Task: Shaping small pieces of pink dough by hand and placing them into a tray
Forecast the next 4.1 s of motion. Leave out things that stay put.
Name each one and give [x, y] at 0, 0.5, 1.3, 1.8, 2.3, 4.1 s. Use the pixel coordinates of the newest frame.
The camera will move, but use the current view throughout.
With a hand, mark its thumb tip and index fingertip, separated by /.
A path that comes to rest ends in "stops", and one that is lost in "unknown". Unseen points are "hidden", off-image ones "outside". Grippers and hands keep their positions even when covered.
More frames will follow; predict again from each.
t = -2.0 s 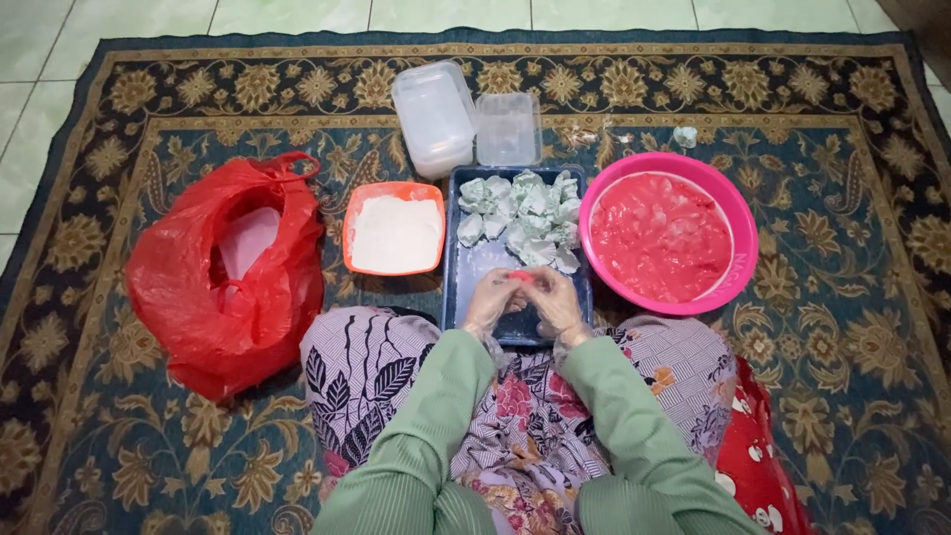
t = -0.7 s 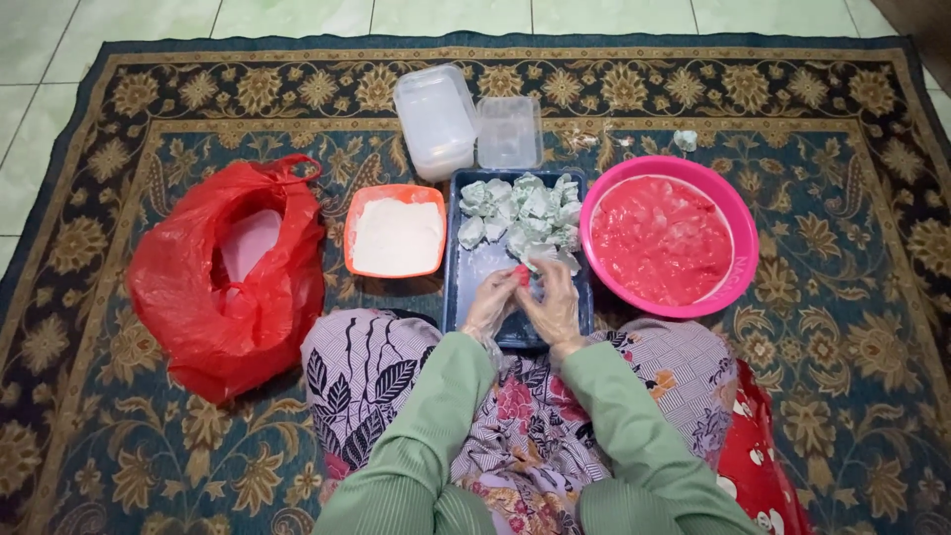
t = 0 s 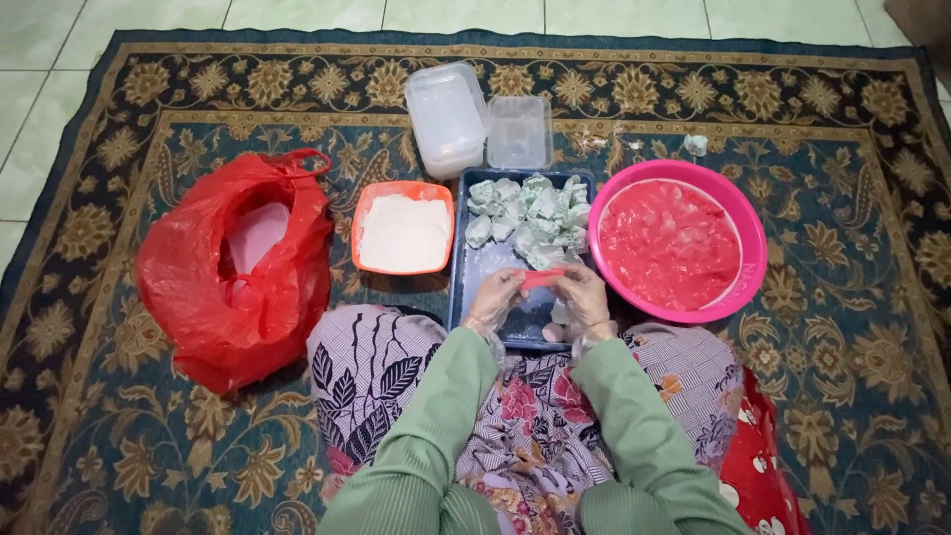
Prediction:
small piece of pink dough: [541, 278] [539, 271] [507, 276] [501, 274] [503, 273] [541, 264]
left hand: [526, 274]/[526, 278] [518, 267]/[523, 270] [503, 269]/[506, 271] [498, 267]/[505, 272] [500, 266]/[505, 271] [521, 272]/[527, 268]
right hand: [543, 277]/[549, 267] [559, 272]/[564, 257] [558, 278]/[559, 260] [566, 299]/[559, 288] [552, 245]/[555, 247] [567, 256]/[572, 236]

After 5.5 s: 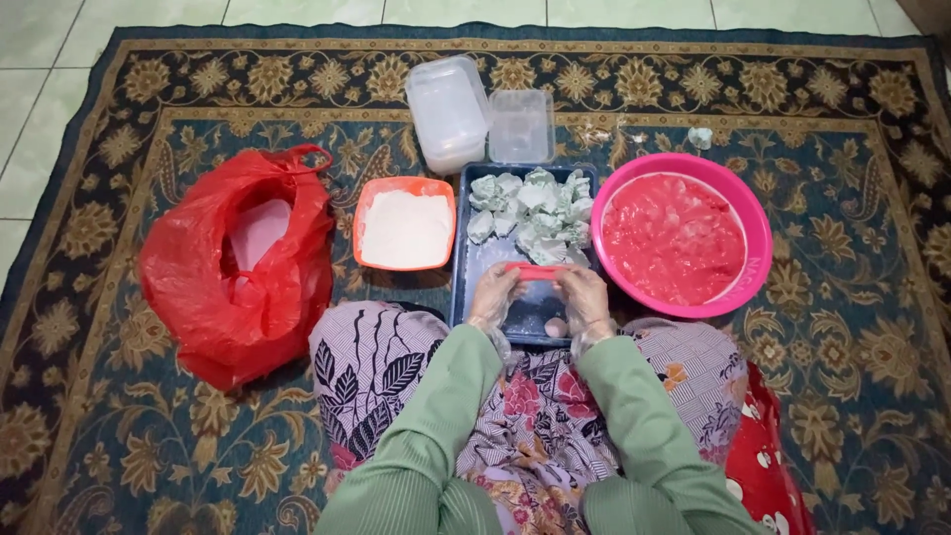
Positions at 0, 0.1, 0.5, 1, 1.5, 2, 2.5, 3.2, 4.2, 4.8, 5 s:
left hand: [519, 266]/[518, 264] [517, 268]/[517, 266] [536, 271]/[535, 267] [534, 275]/[531, 271] [544, 282]/[548, 274] [535, 275]/[536, 277] [517, 267]/[532, 279] [519, 267]/[523, 266] [538, 274]/[530, 284] [526, 271]/[527, 269] [531, 269]/[532, 269]
right hand: [550, 274]/[553, 266] [551, 271]/[556, 263] [533, 279]/[540, 263] [523, 285]/[530, 264] [542, 290]/[533, 277] [531, 286]/[527, 278] [526, 302]/[521, 284] [539, 276]/[540, 262] [533, 286]/[531, 271] [540, 272]/[541, 262] [532, 277]/[550, 246]

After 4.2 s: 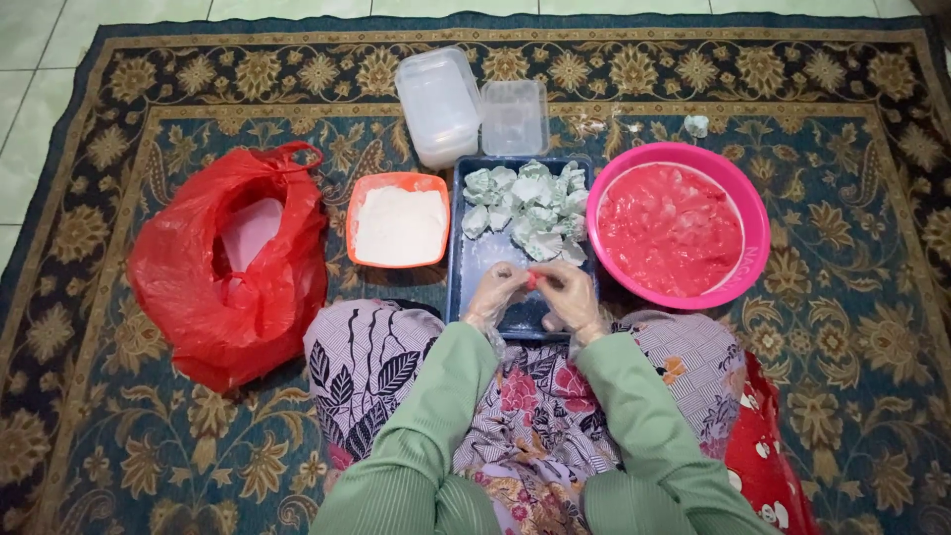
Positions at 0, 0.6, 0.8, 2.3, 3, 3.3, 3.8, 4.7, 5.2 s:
small piece of pink dough: [532, 279] [533, 274] [529, 275] [531, 278] [531, 276] [530, 280] [541, 270] [536, 267] [491, 251]
left hand: [536, 270]/[528, 280] [523, 268]/[525, 265] [529, 266]/[530, 265] [529, 268]/[530, 266] [526, 268]/[524, 259] [529, 268]/[526, 263] [550, 290]/[537, 257] [537, 275]/[530, 252] [486, 236]/[489, 239]
right hand: [531, 283]/[529, 267] [538, 268]/[539, 258] [529, 273]/[547, 241] [534, 269]/[534, 263] [533, 273]/[537, 259] [533, 272]/[535, 266] [544, 264]/[545, 268] [535, 274]/[534, 254] [586, 252]/[607, 213]

